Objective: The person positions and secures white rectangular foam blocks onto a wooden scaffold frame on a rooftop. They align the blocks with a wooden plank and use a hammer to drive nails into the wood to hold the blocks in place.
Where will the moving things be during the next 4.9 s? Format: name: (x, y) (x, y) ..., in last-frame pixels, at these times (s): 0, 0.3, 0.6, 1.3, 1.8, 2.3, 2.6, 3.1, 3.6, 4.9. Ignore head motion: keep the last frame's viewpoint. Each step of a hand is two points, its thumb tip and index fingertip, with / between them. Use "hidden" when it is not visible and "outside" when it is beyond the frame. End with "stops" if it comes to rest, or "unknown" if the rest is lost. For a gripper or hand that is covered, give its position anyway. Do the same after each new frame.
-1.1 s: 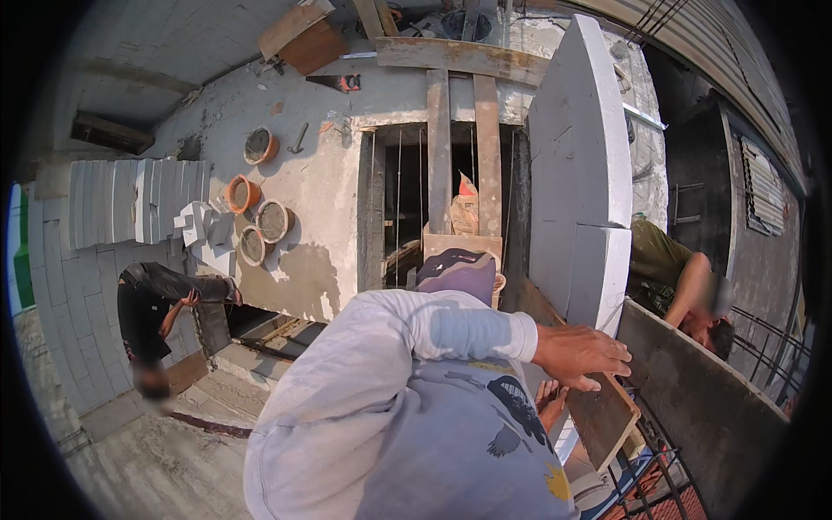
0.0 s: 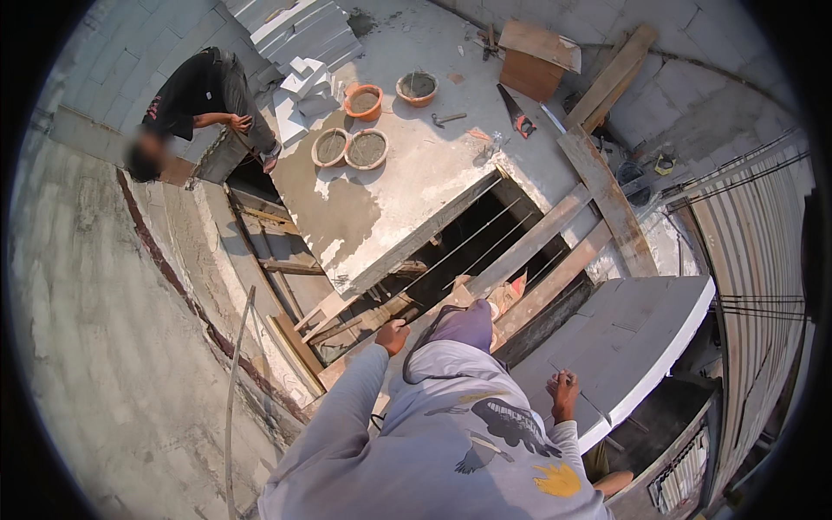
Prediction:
black-handled metal pincers: hidden hidden hidden (591, 151) (591, 151) (591, 151) (591, 151) (594, 152) (595, 121) (599, 411)
left hand: (407, 330)/(401, 325) (377, 347)/(374, 344) (356, 245)/(358, 244) (322, 137)/(322, 136) (382, 55)/(382, 57) (414, 28)/(409, 33) (445, 44)/(437, 46) (458, 47)/(450, 49) (492, 34)/(487, 36) (624, 122)/(618, 122)
right hand: (560, 370)/(560, 370) (559, 351)/(560, 351) (542, 320)/(542, 321) (479, 92)/(484, 97) (529, 84)/(530, 90) (579, 125)/(579, 128) (579, 149)/(581, 153) (588, 143)/(586, 148) (587, 116)/(581, 117) (616, 387)/(598, 399)

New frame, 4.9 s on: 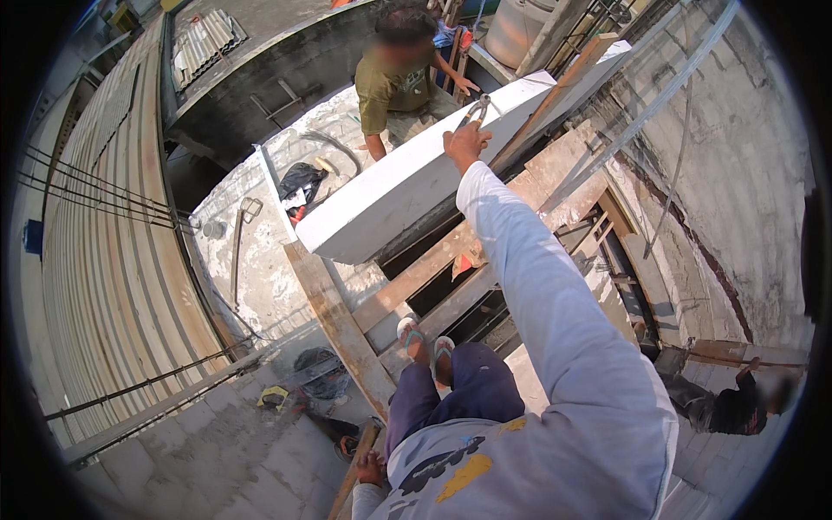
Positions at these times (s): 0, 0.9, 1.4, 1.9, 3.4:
black-handled metal pincers: (473, 116) (483, 122) (512, 115) (521, 114) (506, 104)
left hand: (371, 450)/(372, 448) (375, 327)/(373, 323) (412, 148)/(410, 144) (449, 93)/(453, 99) (422, 112)/(422, 115)
right hand: (449, 135)/(472, 129) (470, 134)/(476, 136) (503, 128)/(512, 129) (516, 125)/(515, 128) (499, 124)/(509, 117)

